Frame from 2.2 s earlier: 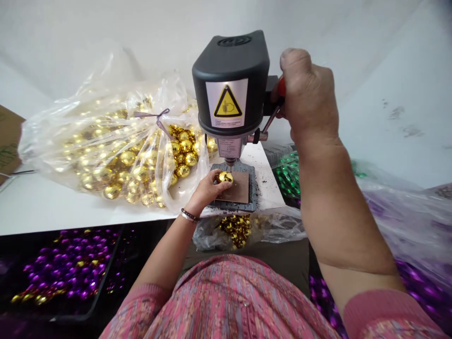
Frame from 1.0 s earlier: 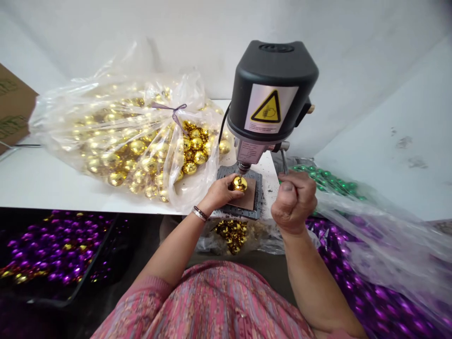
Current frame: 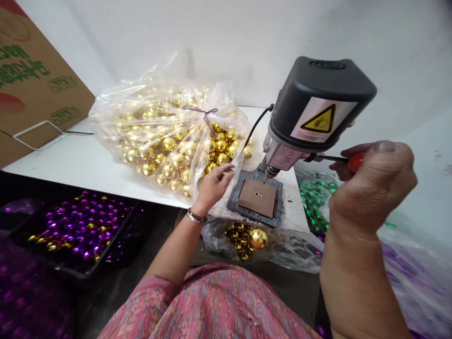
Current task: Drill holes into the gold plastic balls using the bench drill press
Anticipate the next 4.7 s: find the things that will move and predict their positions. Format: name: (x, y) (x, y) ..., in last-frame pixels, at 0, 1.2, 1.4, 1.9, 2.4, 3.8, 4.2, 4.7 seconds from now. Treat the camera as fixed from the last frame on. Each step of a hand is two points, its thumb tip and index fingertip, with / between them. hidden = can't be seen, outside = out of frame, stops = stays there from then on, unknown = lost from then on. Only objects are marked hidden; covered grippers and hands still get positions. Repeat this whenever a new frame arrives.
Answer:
drill press lever with red knob: (351, 161) (348, 164) (350, 162) (361, 128) (362, 148) (339, 173) stops
gold plastic ball: hidden (249, 187) (254, 186) (258, 187) (261, 187) (259, 188) (265, 231) hidden
left hand: (232, 173)/(235, 167) (252, 194)/(248, 180) (255, 193)/(253, 180) (256, 195)/(260, 181) (263, 198)/(265, 185) (262, 199)/(262, 183) (248, 189)/(250, 180) (222, 182)/(219, 168)
right hand: (388, 145)/(344, 156) (384, 151)/(342, 161) (390, 141)/(348, 159) (394, 88)/(375, 116) (385, 121)/(356, 144) (356, 155)/(324, 176) (362, 149)/(329, 169) (358, 154)/(326, 173)

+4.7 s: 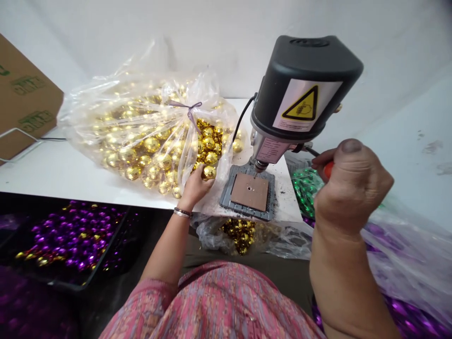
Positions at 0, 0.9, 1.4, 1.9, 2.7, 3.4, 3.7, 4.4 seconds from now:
drill press lever with red knob: (325, 166) (338, 110) (339, 111) (326, 160) (305, 173) (334, 149) (335, 151) (333, 155)
gold plastic ball: (209, 171) (245, 183) (255, 183) (257, 183) (255, 183) (254, 251) hidden hidden
left hand: (212, 180)/(208, 166) (244, 190)/(239, 175) (248, 192)/(251, 176) (252, 193)/(254, 178) (254, 194)/(256, 181) (222, 171)/(226, 164) (203, 168)/(200, 163) (208, 163)/(213, 165)
right hand: (344, 142)/(313, 164) (378, 53)/(340, 97) (385, 36)/(340, 95) (329, 159)/(322, 174) (300, 187)/(296, 181) (373, 126)/(335, 144) (376, 130)/(331, 145) (366, 138)/(329, 149)

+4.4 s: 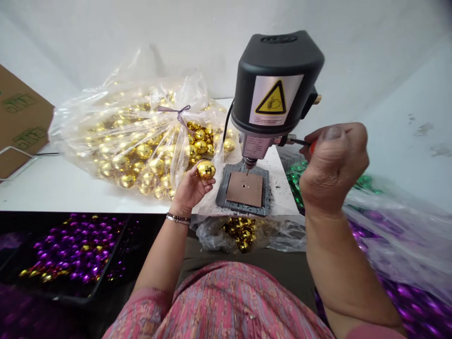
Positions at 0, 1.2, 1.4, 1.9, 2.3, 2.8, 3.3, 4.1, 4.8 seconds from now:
drill press lever with red knob: (311, 146) (319, 111) (316, 112) (317, 112) (314, 134) (295, 165) (304, 157) (315, 136) (314, 139)
gold plastic ball: (206, 170) (242, 181) (237, 177) (242, 180) (245, 181) (246, 181) (246, 182) hidden hidden
gold plastic ball: hidden (203, 175) (203, 175) (203, 175) (203, 175) (203, 175) (203, 175) (204, 175) (232, 179)
left hand: (200, 165)/(206, 166) (243, 188)/(242, 171) (243, 182)/(238, 170) (246, 188)/(243, 171) (248, 190)/(247, 172) (248, 191)/(251, 177) (248, 192)/(248, 174) (202, 179)/(204, 172) (237, 183)/(234, 176)
right hand: (335, 128)/(309, 141) (348, 42)/(326, 97) (337, 53)/(328, 95) (335, 55)/(327, 94) (324, 112)/(325, 139) (290, 178)/(284, 172) (316, 148)/(300, 154) (343, 106)/(316, 132) (342, 106)/(315, 135)

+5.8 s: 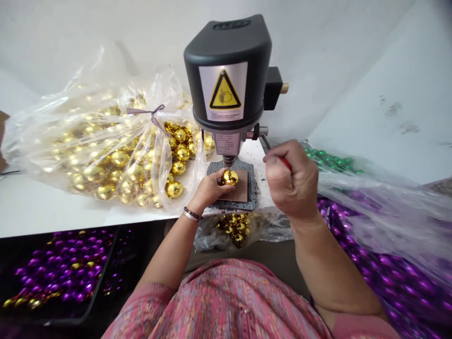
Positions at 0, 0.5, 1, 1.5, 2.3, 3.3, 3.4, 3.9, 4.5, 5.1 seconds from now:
drill press lever with red knob: (277, 158) (264, 164) (277, 134) (278, 139) (276, 140) (276, 141) (276, 142) (270, 156) (266, 167) (286, 113)
gold plastic ball: (230, 178) (231, 178) (231, 193) hidden hidden hidden hidden hidden hidden hidden
gold plastic ball: (174, 190) (174, 190) (174, 190) (175, 190) (210, 179) (231, 178) (229, 178) (231, 178) (231, 178) (229, 192)
left hand: (233, 187)/(232, 170) (233, 188)/(231, 172) (234, 205)/(232, 183) (174, 191)/(174, 187) (216, 180)/(210, 174) (234, 184)/(230, 168) (234, 183)/(229, 168) (236, 184)/(232, 171) (235, 184)/(231, 169) (234, 201)/(232, 181)
right hand: (269, 156)/(266, 167) (262, 178)/(255, 174) (299, 105)/(275, 133) (298, 114)/(276, 137) (296, 121)/(272, 138) (294, 124)/(273, 139) (295, 123)/(273, 139) (271, 161)/(266, 170) (266, 175)/(258, 168) (299, 71)/(278, 110)

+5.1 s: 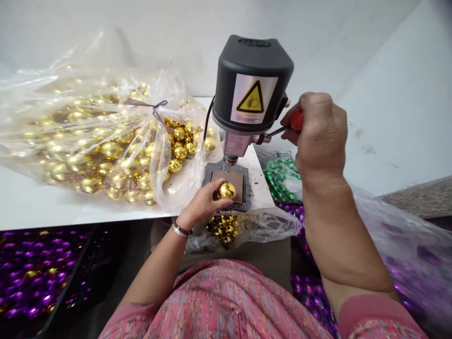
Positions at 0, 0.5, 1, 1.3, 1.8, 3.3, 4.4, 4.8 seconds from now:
drill press lever with red knob: (292, 122) (292, 122) (291, 129) (289, 132) (290, 134) (279, 152) (284, 144) (283, 147)
gold plastic ball: hidden hidden (193, 167) (217, 187) (227, 180) (238, 176) (229, 188) (236, 228)
left hand: (231, 201)/(229, 182) (182, 163)/(184, 158) (196, 171)/(189, 161) (216, 191)/(210, 177) (218, 188)/(213, 174) (230, 187)/(230, 173) (229, 202)/(232, 181) (176, 168)/(174, 160)
right hand: (307, 89)/(286, 119) (310, 89)/(286, 124) (309, 100)/(283, 129) (311, 102)/(282, 132) (308, 105)/(289, 134) (281, 153)/(274, 164) (302, 117)/(281, 142) (300, 124)/(280, 145)

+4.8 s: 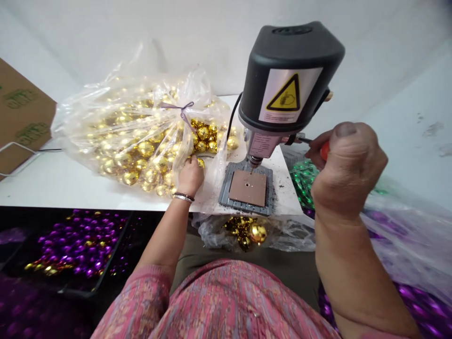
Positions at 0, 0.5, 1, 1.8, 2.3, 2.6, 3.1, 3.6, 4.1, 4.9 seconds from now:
drill press lever with red knob: (321, 148) (318, 152) (317, 149) (320, 150) (306, 161) (302, 164) (305, 161) (315, 158) stops
gold plastic ball: (198, 165) (201, 159) (240, 175) (253, 178) (255, 179) (254, 179) (252, 179) (261, 224) hidden hidden
gold plastic ball: hidden hidden hidden hidden hidden hidden hidden hidden (197, 176) (238, 176)
left hand: (198, 166)/(197, 157) (206, 158)/(199, 151) (245, 175)/(240, 171) (255, 184)/(249, 170) (254, 186)/(252, 174) (254, 186)/(253, 176) (254, 188)/(251, 174) (207, 172)/(209, 167) (202, 181)/(196, 166) (245, 181)/(239, 170)
right hand: (348, 120)/(316, 145) (343, 133)/(313, 151) (340, 134)/(312, 153) (340, 138)/(308, 152) (305, 167)/(295, 172) (301, 174)/(289, 172) (309, 167)/(294, 166) (335, 144)/(305, 155) (330, 146)/(303, 156) (336, 145)/(305, 158)

